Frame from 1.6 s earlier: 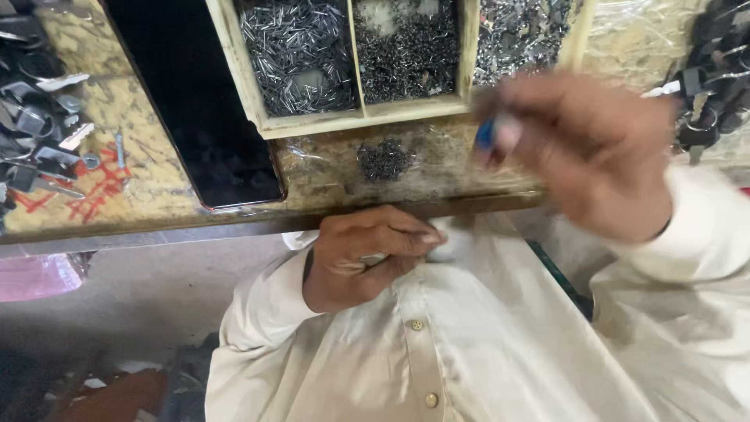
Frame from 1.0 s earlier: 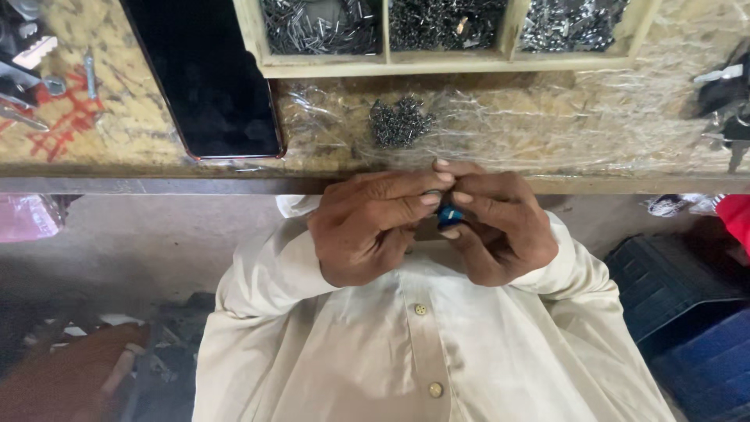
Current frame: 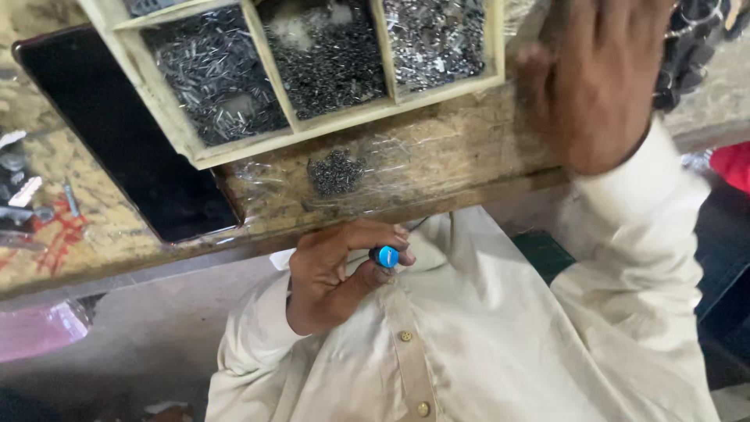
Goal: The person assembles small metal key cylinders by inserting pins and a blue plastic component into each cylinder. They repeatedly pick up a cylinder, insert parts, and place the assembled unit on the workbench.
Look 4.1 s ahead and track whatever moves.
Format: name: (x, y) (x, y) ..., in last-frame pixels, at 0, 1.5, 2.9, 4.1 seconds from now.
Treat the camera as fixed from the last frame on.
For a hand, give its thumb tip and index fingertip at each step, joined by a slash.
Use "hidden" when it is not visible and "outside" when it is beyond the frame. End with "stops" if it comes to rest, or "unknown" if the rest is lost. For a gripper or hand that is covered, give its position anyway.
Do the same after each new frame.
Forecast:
blue plastic cap: (388, 256) (374, 237) hidden hidden
left hand: (386, 264)/(395, 242) (374, 235)/(367, 214) (394, 278)/(350, 205) (399, 282)/(385, 233)
right hand: (527, 90)/(546, 23) (438, 227)/(428, 217) (482, 46)/(467, 27) (492, 172)/(489, 182)

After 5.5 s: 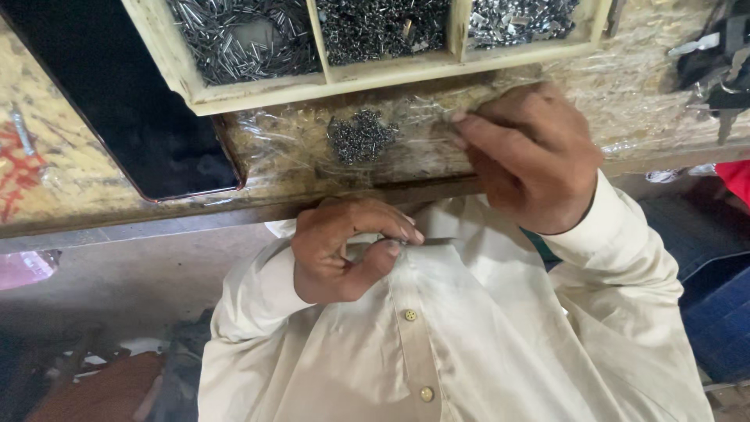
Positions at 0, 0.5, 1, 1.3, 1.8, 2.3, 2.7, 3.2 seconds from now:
left hand: (393, 243)/(397, 236) (383, 229)/(388, 221) (392, 224)/(395, 215) (387, 227)/(393, 219) (406, 224)/(405, 218) (381, 207)/(375, 196) (404, 202)/(397, 193) (369, 226)/(372, 213)
right hand: (473, 140)/(463, 124) (484, 124)/(494, 107) (454, 124)/(460, 110) (439, 218)/(435, 213) (444, 207)/(441, 204) (341, 109)/(290, 67) (352, 31)/(336, 22) (460, 184)/(460, 183)

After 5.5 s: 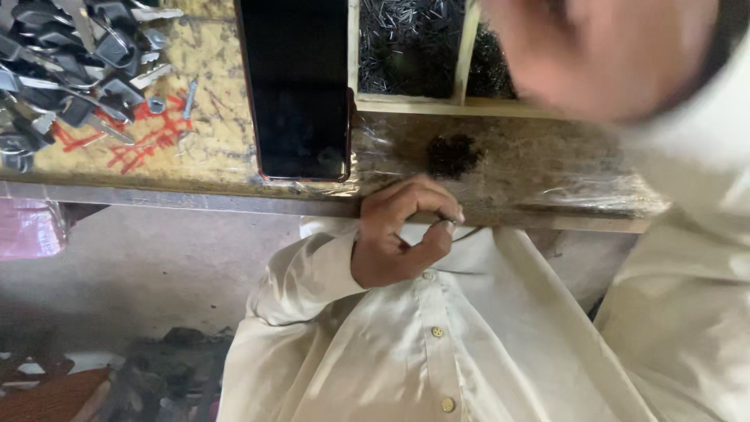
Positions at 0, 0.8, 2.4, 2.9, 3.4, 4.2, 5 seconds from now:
metal key cylinder: hidden (465, 262) hidden hidden hidden (458, 236) (431, 269)
blue plastic cap: hidden hidden hidden hidden hidden (465, 236) (439, 261)
left hand: (445, 228)/(450, 216) (455, 264)/(451, 256) (467, 236)/(477, 232) (467, 235)/(478, 231) (468, 234)/(475, 225) (457, 230)/(460, 222) (461, 264)/(474, 248)
right hand: (502, 83)/(467, 76) (477, 265)/(477, 238) unknown

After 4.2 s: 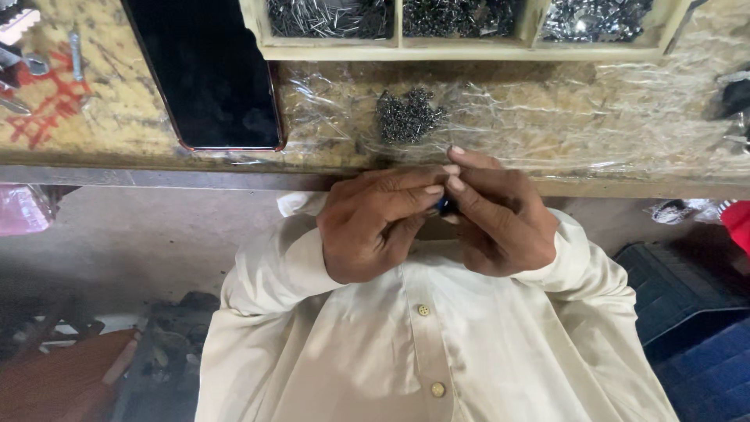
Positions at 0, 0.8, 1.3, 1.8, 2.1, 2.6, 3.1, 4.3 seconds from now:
metal key cylinder: (435, 206) (408, 243) (431, 200) (438, 204) (499, 200) hidden hidden (638, 120)
blue plastic cap: (444, 205) (417, 234) (445, 201) (488, 201) (514, 202) hidden hidden (655, 104)
black-headed keys on a ring: hidden hidden (568, 150) (492, 197) (544, 182) hidden hidden (675, 66)
left hand: (428, 201)/(426, 193) (432, 239)/(447, 220) (438, 200)/(446, 183) (428, 227)/(438, 182) (447, 226)/(426, 156) (440, 223)/(431, 165) (447, 218)/(439, 169) (404, 272)/(409, 262)
right hand: (471, 203)/(464, 182) (587, 118)/(611, 73) (579, 171)/(610, 149) (478, 214)/(491, 191) (515, 184)/(503, 209) (604, 27)/(607, 11) (609, 46)/(611, 23) (508, 155)/(517, 119)

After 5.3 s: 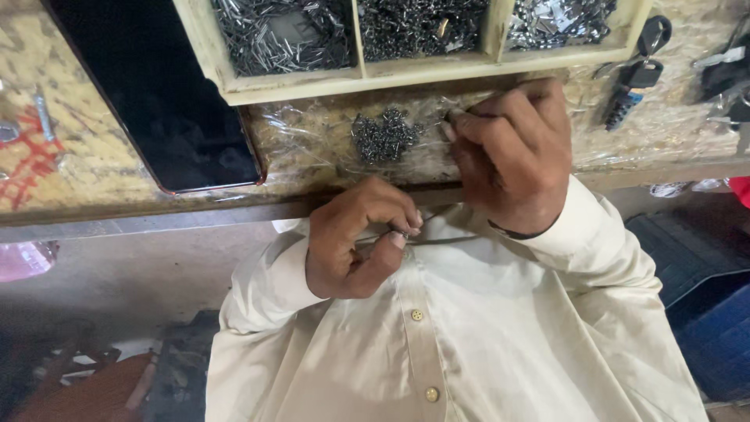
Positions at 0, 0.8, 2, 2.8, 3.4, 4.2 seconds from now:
left hand: (394, 230)/(401, 223) (430, 224)/(426, 212) (422, 215)/(422, 203) (388, 223)/(393, 214) (413, 229)/(418, 221) (418, 228)/(418, 220)
right hand: (470, 136)/(473, 127) (465, 210)/(465, 199) (389, 66)/(351, 37) (475, 194)/(473, 189) (477, 207)/(478, 205) (443, 222)/(441, 209)

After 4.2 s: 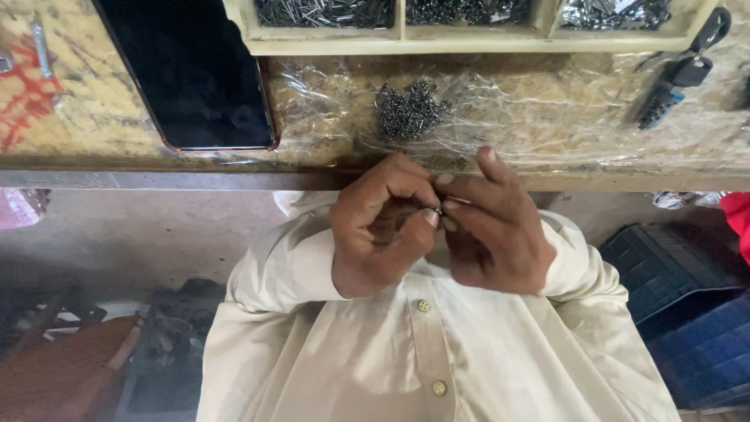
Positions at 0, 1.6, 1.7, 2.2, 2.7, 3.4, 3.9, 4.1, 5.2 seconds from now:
metal key cylinder: hidden outside (429, 202) (460, 210) (448, 237) (433, 215) (448, 234) (453, 237) (476, 246)
blue plastic cap: hidden hidden hidden hidden hidden hidden outside outside (481, 242)
left hand: (430, 215)/(432, 207) (415, 200)/(416, 187) (405, 235)/(401, 230) (416, 226)/(426, 224) (426, 243)/(418, 232) (432, 218)/(437, 192) (440, 235)/(452, 227) (427, 195)/(432, 190) (471, 250)/(487, 229)
right hand: (455, 211)/(456, 198) (435, 103)/(432, 77) (477, 209)/(469, 195) (476, 218)/(455, 169) (464, 234)/(455, 207) (513, 176)/(519, 144) outside (507, 202)/(503, 177) (499, 258)/(515, 243)

